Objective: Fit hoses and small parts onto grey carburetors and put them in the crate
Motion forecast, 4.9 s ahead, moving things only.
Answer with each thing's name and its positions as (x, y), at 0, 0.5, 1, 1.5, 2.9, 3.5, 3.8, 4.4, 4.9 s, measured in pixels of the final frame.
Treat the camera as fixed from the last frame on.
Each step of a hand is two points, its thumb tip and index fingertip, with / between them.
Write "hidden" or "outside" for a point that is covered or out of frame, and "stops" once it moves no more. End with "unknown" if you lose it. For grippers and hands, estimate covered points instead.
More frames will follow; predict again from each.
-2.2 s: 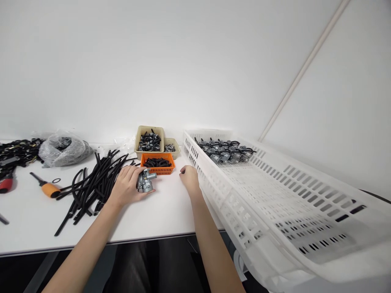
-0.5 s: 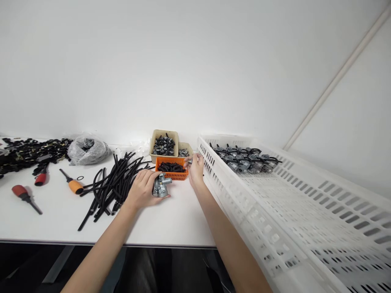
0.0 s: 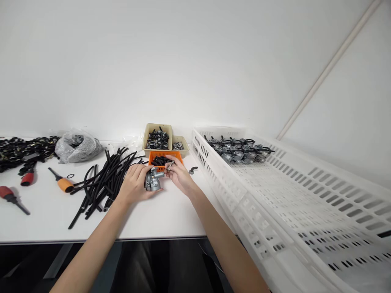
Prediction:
small metal carburetor cap: (169, 165) (164, 167) (163, 172) stops
right hand: (168, 165)/(168, 159) (161, 172)/(168, 169) (161, 176)/(160, 168) stops

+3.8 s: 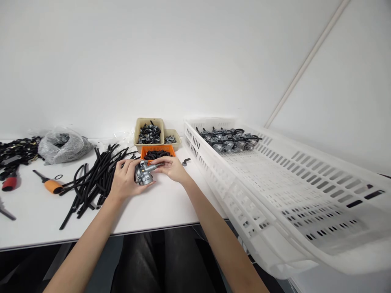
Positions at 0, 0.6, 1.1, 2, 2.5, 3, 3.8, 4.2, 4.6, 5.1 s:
right hand: (153, 171)/(152, 163) (153, 171)/(152, 163) (152, 170)/(151, 163) (153, 161)/(157, 172) (154, 172)/(153, 165) (152, 165)/(156, 171) (152, 170)/(152, 166) (152, 164)/(156, 173) (153, 168)/(153, 164) (151, 169)/(154, 171)

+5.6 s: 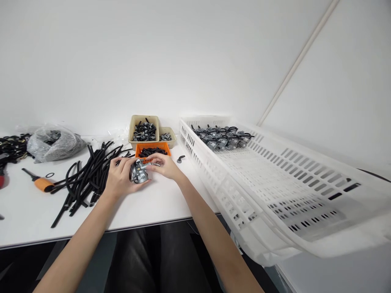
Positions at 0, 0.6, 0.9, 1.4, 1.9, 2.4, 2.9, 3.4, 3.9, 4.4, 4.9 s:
right hand: (146, 167)/(147, 163) (147, 166)/(149, 166) (147, 165)/(147, 165) (145, 168)/(145, 162) (146, 168)/(145, 163) (146, 168)/(147, 164) (145, 168)/(146, 163) (148, 161)/(153, 167) (149, 160)/(156, 167) (149, 162)/(153, 164) (145, 167)/(147, 166)

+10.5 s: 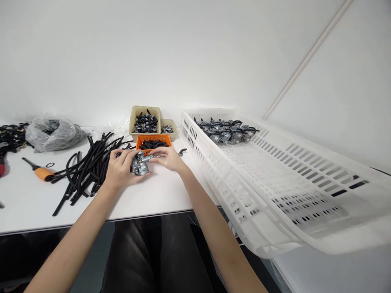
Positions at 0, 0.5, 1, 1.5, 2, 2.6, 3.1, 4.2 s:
right hand: (149, 161)/(148, 155) (149, 162)/(148, 155) (150, 162)/(149, 155) (151, 161)/(150, 155) (150, 162)/(149, 154) (149, 162)/(148, 154) (148, 156)/(147, 157) (150, 150)/(154, 160)

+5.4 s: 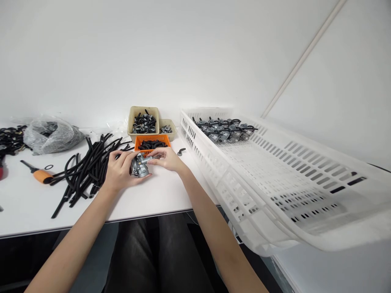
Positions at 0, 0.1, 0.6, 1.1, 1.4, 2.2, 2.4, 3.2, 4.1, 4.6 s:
right hand: (147, 163)/(147, 158) (146, 162)/(147, 158) (146, 156)/(148, 162) (147, 153)/(154, 167) (147, 152)/(155, 168) (147, 163)/(146, 155) (147, 162)/(147, 156) (146, 157)/(155, 164) (147, 153)/(156, 168) (147, 152)/(155, 167)

